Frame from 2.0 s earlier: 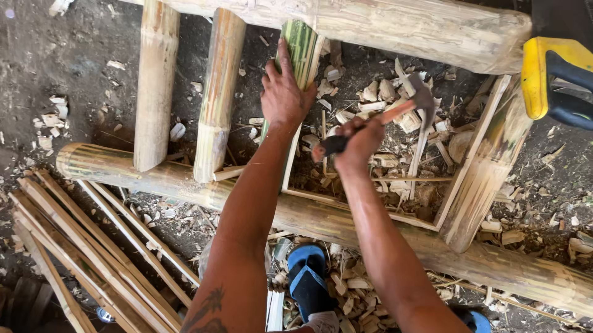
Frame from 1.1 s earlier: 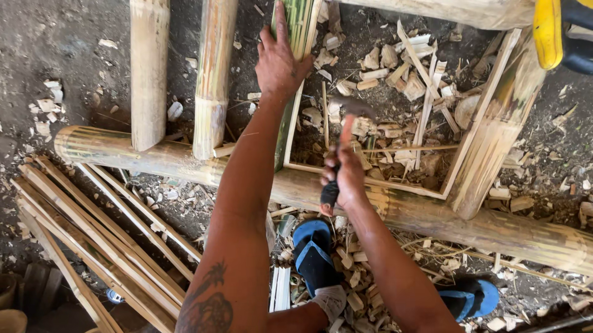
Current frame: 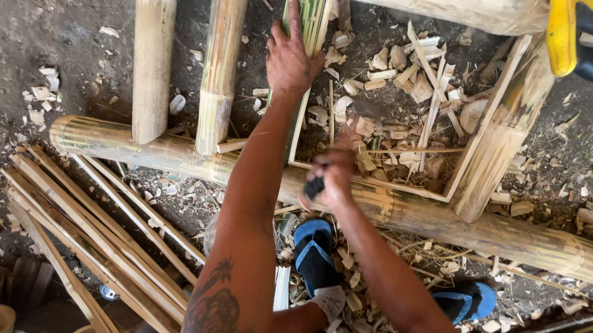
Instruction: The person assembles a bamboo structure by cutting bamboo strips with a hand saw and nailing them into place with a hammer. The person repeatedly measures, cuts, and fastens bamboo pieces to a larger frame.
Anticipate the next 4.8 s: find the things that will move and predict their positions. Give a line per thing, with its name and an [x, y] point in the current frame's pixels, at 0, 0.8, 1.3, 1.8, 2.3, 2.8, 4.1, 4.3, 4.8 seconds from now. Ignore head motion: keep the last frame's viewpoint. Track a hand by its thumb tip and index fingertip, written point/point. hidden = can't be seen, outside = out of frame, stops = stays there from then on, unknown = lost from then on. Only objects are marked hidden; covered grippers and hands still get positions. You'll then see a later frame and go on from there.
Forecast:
claw hammer with orange and black handle: [337, 155] [366, 204] hidden hidden hidden hidden hidden [404, 254] [404, 254]
hand saw with yellow and black handle: [570, 28] [570, 28] [570, 28] [570, 28] [570, 28] [570, 28] [570, 28] outside outside
thin green bamboo strip: hidden hidden outside outside outside outside [461, 27] [475, 30] [462, 26]
left hand: [314, 54]/[285, 0] [268, 141]/[264, 115] [212, 300]/[211, 296] [241, 319]/[240, 313] outside [336, 331]/[319, 319] [419, 39]/[449, 27] [420, 35]/[449, 25] [424, 37]/[446, 20]
right hand: [335, 144]/[331, 150] [383, 233]/[384, 215] [370, 255]/[365, 244] outside outside/[309, 316] outside [517, 60]/[544, 46] outside [546, 57]/[587, 31]

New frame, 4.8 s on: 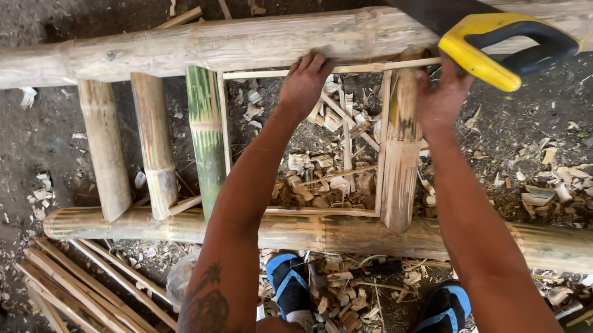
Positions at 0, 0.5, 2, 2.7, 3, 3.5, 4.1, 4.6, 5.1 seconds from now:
hand saw with yellow and black handle: [473, 32] [473, 32] [446, 48] [239, 138] [214, 101] [214, 134] [198, 125] [166, 100] [176, 96]
thin green bamboo strip: [329, 69] [333, 67] [253, 139] [146, 139] [149, 94] [127, 110] [117, 104] [118, 102] [124, 101]
left hand: [319, 76]/[333, 59] [375, 70]/[381, 50] [307, 116]/[300, 105] [196, 88]/[188, 84] [195, 51]/[185, 50] [179, 60]/[171, 67] [162, 56]/[165, 66] [166, 56]/[164, 63] [170, 57]/[168, 63]
right hand: [421, 72]/[446, 45] [407, 69]/[445, 34] [471, 108]/[477, 64] [283, 175]/[289, 168] [266, 148]/[270, 145] [268, 173]/[266, 159] [267, 181]/[262, 172] [230, 147]/[224, 131] [235, 143]/[236, 132]

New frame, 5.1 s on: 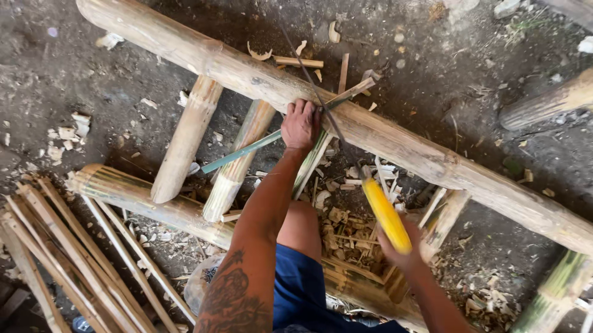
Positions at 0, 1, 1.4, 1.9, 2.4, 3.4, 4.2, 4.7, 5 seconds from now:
hand saw with yellow and black handle: [368, 180] [340, 137] [361, 170] [358, 158] [351, 164] [323, 93] [359, 166] [360, 176] [355, 184]
thin green bamboo strip: [280, 134] [281, 133] [284, 129] [269, 148] [266, 144] [267, 136] [273, 129] stops
left hand: [319, 108]/[312, 109] [323, 109]/[315, 110] [323, 106]/[315, 108] [310, 130]/[298, 127] [320, 114]/[296, 135] [314, 109]/[294, 122] [254, 137]/[263, 135] [322, 108]/[317, 109] [321, 106]/[314, 109]
right hand: [374, 217]/[375, 208] [349, 185]/[352, 184] [368, 209]/[368, 208] [367, 205]/[369, 200] [357, 210]/[359, 202] [337, 148]/[339, 144] [362, 212]/[364, 209] [363, 220]/[365, 216] [358, 226]/[360, 221]

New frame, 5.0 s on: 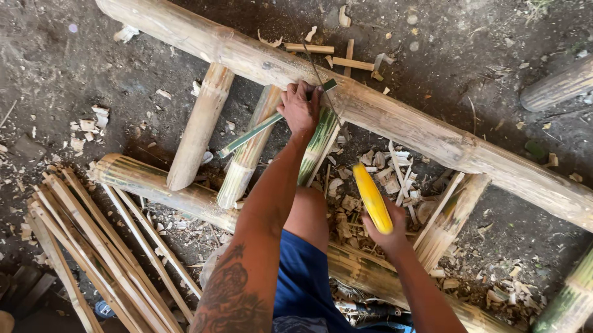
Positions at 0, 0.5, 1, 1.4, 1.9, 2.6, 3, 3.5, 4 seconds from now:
hand saw with yellow and black handle: [358, 166] [343, 134] [333, 90] [373, 151] [364, 157] [357, 152] [366, 170] [437, 126] [500, 143]
thin green bamboo strip: [276, 117] [276, 115] [276, 114] [287, 113] [330, 90] [335, 78] [332, 76] [335, 81] [360, 186]
left hand: [320, 88]/[314, 92] [316, 85]/[308, 90] [318, 84]/[310, 86] [283, 126]/[276, 114] [311, 97]/[315, 116] [320, 87]/[303, 110] [315, 84]/[299, 106] [321, 93]/[304, 101] [339, 197]/[344, 186]
right hand: [361, 207]/[363, 202] [355, 185]/[358, 177] [342, 147]/[345, 142] [379, 199]/[380, 197] [368, 208]/[368, 203] [368, 192]/[367, 185] [371, 190]/[372, 192] [433, 182]/[451, 170] [439, 224]/[450, 211]

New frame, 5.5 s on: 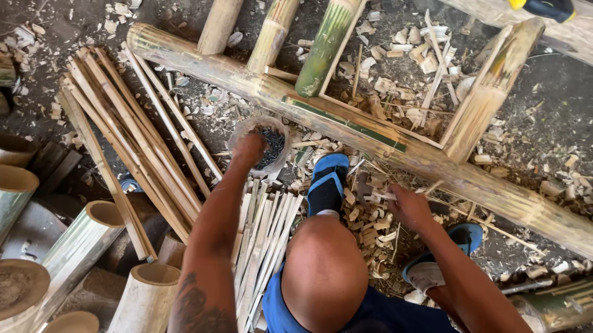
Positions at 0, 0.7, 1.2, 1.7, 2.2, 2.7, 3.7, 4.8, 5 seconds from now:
claw hammer with orange and black handle: [382, 195] [436, 168] [439, 168] [439, 164] [424, 160] [416, 156] [373, 152] [369, 134] [375, 131]
left hand: [266, 146]/[261, 146] [407, 137]/[408, 134] [403, 139]/[404, 136] [404, 141]/[404, 138] [403, 141]/[403, 139] [376, 129]/[379, 119] [255, 136]/[255, 140] [350, 118]/[351, 112] [350, 118]/[351, 114]
right hand: [390, 205]/[390, 192] [433, 185]/[441, 173] [438, 183]/[443, 169] [436, 171]/[439, 160] [425, 178]/[429, 174] [414, 170]/[421, 162] [373, 165]/[371, 159] [372, 151]/[371, 149] [373, 142]/[373, 136]

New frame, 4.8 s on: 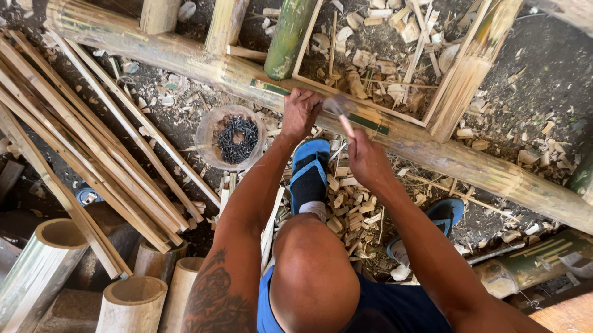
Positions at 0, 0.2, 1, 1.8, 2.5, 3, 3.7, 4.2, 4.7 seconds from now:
claw hammer with orange and black handle: [346, 124] [353, 123] [344, 121] [320, 135] [305, 125] [306, 129] [301, 112] [298, 108] [282, 108]
left hand: [324, 105]/[325, 99] [324, 106]/[325, 101] [321, 107]/[324, 101] [237, 149]/[237, 142] [218, 138]/[217, 137] [238, 147]/[238, 145] [224, 119]/[227, 117] [256, 88]/[256, 84] [255, 88]/[255, 80]
right hand: [350, 143]/[349, 140] [353, 136]/[352, 128] [349, 139]/[351, 134] [322, 148]/[329, 146] [305, 140]/[307, 126] [304, 143]/[309, 132] [303, 132]/[308, 123] [304, 131]/[306, 124] [294, 130]/[300, 122]

